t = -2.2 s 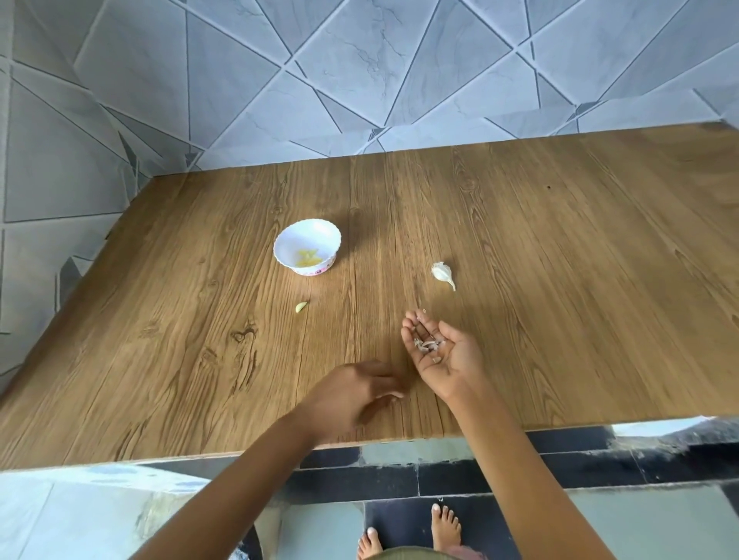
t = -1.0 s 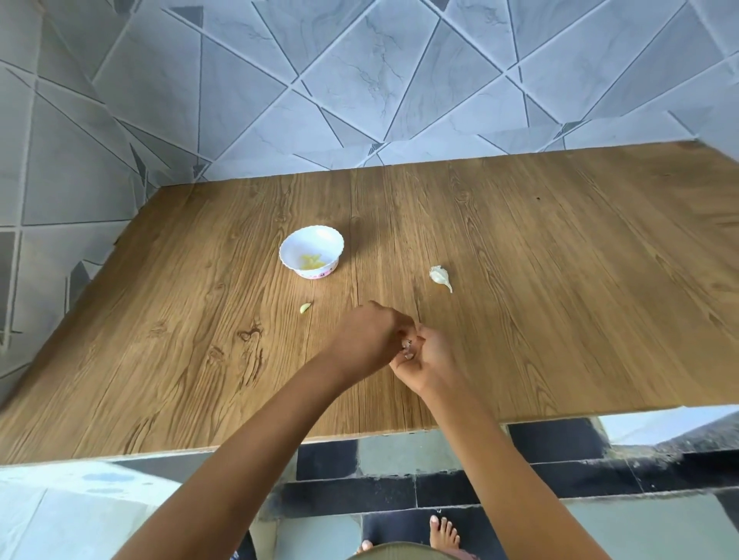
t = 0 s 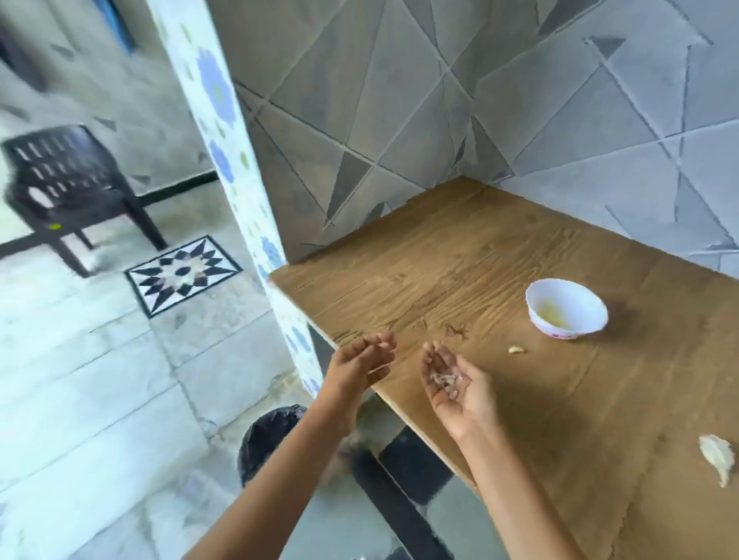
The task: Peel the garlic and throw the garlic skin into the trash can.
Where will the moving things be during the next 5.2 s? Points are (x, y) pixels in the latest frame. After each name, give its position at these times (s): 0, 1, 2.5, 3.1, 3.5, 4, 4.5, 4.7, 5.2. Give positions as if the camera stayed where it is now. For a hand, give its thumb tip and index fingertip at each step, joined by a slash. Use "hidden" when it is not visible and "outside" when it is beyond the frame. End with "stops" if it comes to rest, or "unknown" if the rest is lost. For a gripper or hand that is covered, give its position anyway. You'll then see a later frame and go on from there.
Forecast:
garlic skin scraps: (446, 383) (284, 436) hidden hidden hidden hidden hidden hidden hidden
white garlic bulb: (717, 454) (717, 454) (717, 454) (717, 454) (717, 454) (717, 454) (717, 454) (717, 454) (738, 455)
left hand: (387, 346)/(396, 339) (258, 435)/(263, 430) (262, 426)/(260, 419) (238, 354)/(246, 333) (429, 379)/(442, 350) (518, 347)/(531, 353) (560, 315)/(565, 319) (627, 334)/(638, 341) (727, 451)/outside
right hand: (451, 357)/(434, 347) (282, 427)/(273, 431) (277, 411)/(283, 411) (280, 358)/(301, 337) (483, 416)/(517, 398) (604, 431)/(622, 424) (599, 436)/(613, 431) (664, 457)/(677, 442) outside

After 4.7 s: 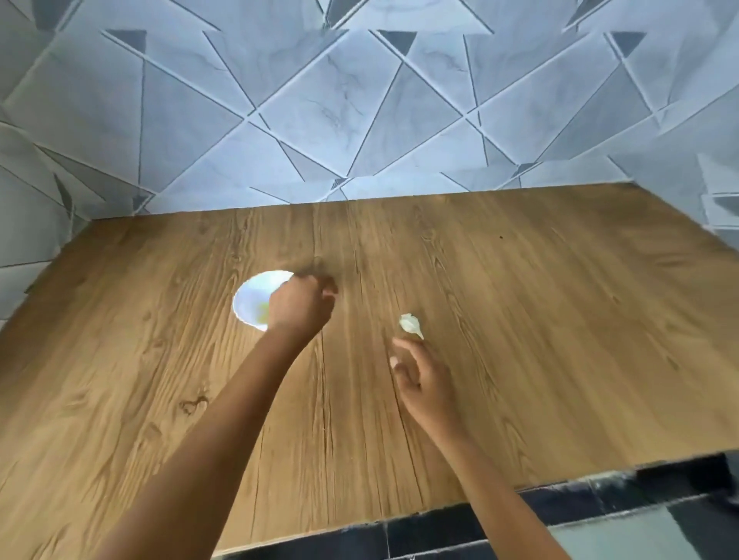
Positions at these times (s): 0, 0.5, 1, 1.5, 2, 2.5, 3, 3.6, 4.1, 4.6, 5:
white garlic bulb: (410, 323) (416, 317) (415, 312) (413, 319) (413, 324) (409, 326) (410, 321) (401, 333) stops
garlic clove: hidden hidden hidden hidden hidden hidden hidden (346, 363) (348, 417) (345, 408) (353, 398)
left hand: (319, 291)/(330, 289) (411, 319)/(417, 310) (412, 311)/(410, 309) (406, 313)/(404, 314) (410, 319)/(411, 319) (402, 322)/(403, 320) (397, 318)/(397, 319) (352, 366)/(347, 362) (344, 417)/(347, 415) (343, 406)/(345, 406) (349, 395)/(343, 404)
right hand: (390, 359)/(390, 340) (435, 332)/(433, 311) (416, 306)/(409, 300) (413, 311)/(407, 303) (413, 315)/(406, 313) (409, 316)/(400, 316) (409, 309)/(405, 319) (406, 337)/(406, 319) (378, 416)/(378, 388) (371, 415)/(367, 390) (356, 400)/(357, 408)

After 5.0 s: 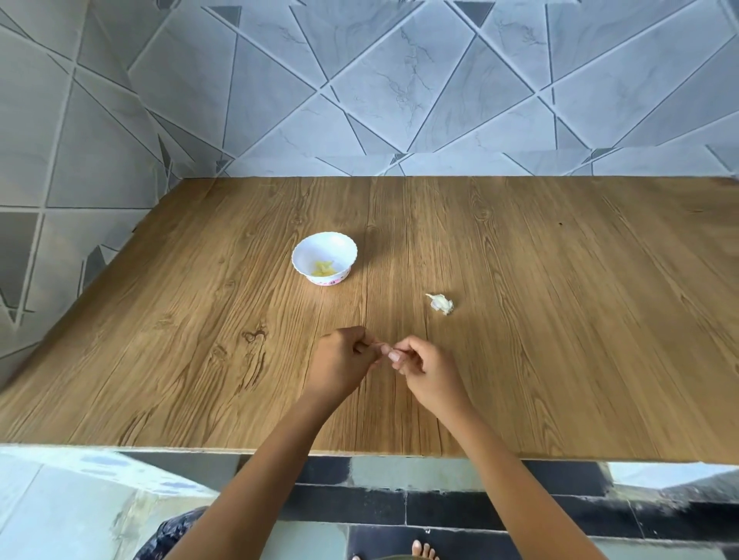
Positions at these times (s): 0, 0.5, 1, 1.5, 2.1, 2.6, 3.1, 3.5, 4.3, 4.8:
left hand: (385, 346)/(379, 353) (386, 347)/(384, 352) (379, 354)/(383, 365) (390, 356)/(375, 369) (375, 349)/(378, 360) (375, 344)/(374, 356) (375, 330)/(372, 342) (376, 336)/(372, 352) (374, 344)/(374, 362) (380, 352)/(382, 365)
right hand: (391, 352)/(390, 359) (396, 352)/(394, 358) (398, 357)/(391, 367) (405, 354)/(403, 375) (394, 356)/(391, 343) (395, 345)/(392, 349) (396, 346)/(390, 350) (393, 361)/(395, 361) (396, 351)/(398, 362) (396, 362)/(402, 372)

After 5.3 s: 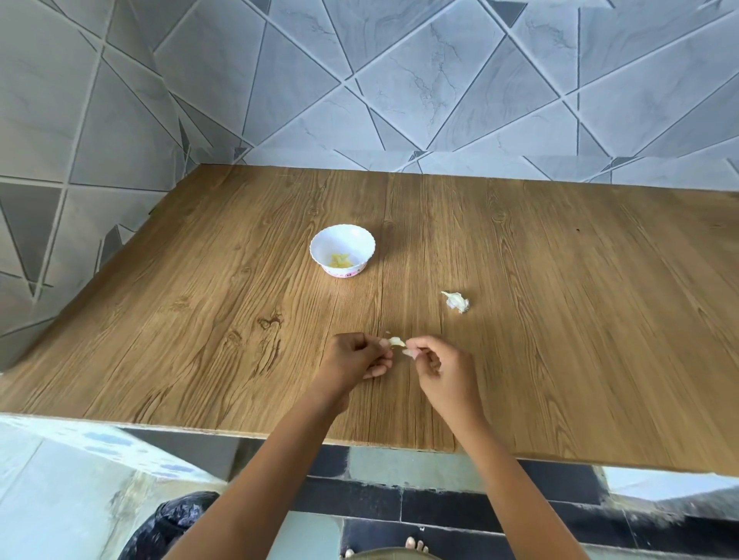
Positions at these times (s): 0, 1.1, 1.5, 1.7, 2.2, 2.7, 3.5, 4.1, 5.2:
garlic clove: (396, 342) (406, 345) (408, 345) (404, 345) (318, 302) (322, 308) stops
garlic skin scraps: (410, 353) (393, 367) (393, 367) (393, 367) (393, 367) (393, 367) (396, 370) hidden (446, 367)
left hand: (387, 342)/(391, 349) (377, 348)/(391, 346) (377, 351)/(392, 327) (390, 338)/(383, 333) (321, 303)/(322, 300) (382, 332)/(395, 326) (374, 364)/(399, 350) (394, 379)/(402, 381) (371, 338)/(387, 340)
right hand: (415, 354)/(406, 347) (411, 354)/(411, 345) (412, 352)/(412, 343) (409, 350)/(408, 342) (415, 361)/(421, 341) (426, 366)/(432, 340) (451, 344)/(453, 326) (451, 345)/(440, 331) (432, 334)/(418, 321)

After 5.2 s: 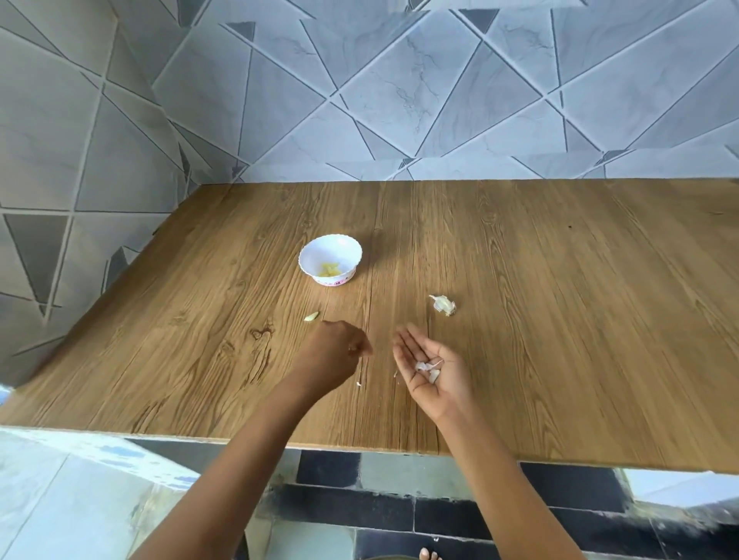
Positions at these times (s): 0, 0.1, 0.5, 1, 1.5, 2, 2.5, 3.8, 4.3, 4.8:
garlic skin scraps: (428, 369) (428, 372) (429, 377) (432, 378) (452, 380) (452, 371) (459, 369) (449, 369) (447, 369) (409, 355)
left hand: (355, 343)/(371, 346) (344, 357)/(359, 361) (367, 373)/(372, 371) (393, 351)/(414, 350) (390, 367)/(404, 364) (404, 338)/(407, 340) (408, 352)/(413, 354) (401, 372)/(401, 373) (403, 348)/(398, 350) (376, 331)/(379, 327)
right hand: (414, 338)/(400, 325) (410, 341)/(398, 328) (415, 351)/(400, 332) (419, 351)/(408, 333) (436, 355)/(425, 334) (438, 348)/(426, 327) (444, 347)/(433, 325) (438, 339)/(424, 324) (438, 340)/(424, 325) (400, 327)/(382, 316)

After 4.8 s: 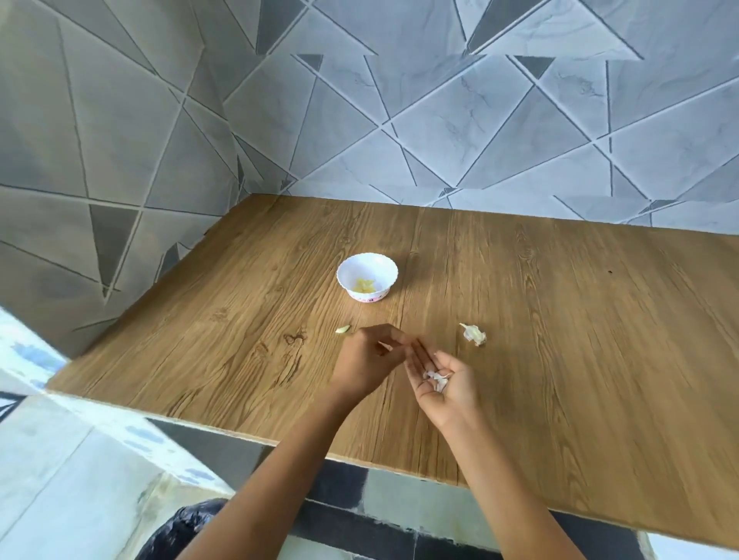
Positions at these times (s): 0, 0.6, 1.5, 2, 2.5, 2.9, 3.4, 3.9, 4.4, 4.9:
garlic clove: (342, 329) (342, 329) (342, 329) (342, 329) (342, 329) (342, 329) (342, 329) (342, 329) (342, 329) (351, 288)
garlic skin scraps: (436, 380) (221, 446) (156, 534) hidden hidden hidden hidden hidden hidden hidden
left hand: (406, 351)/(410, 347) (110, 504)/(101, 488) outside (164, 555)/(165, 544) (171, 544)/(171, 528) outside/(181, 555) outside/(49, 559) (81, 499)/(84, 459) (332, 350)/(335, 322) (346, 286)/(352, 284)
right hand: (429, 351)/(414, 338) (196, 433)/(165, 436) (147, 532)/(131, 538) (181, 535)/(179, 559) (179, 533)/(183, 542) (176, 533)/(175, 554) (105, 526)/(104, 512) (141, 476)/(164, 436) (388, 372)/(400, 345) (402, 352)/(416, 340)

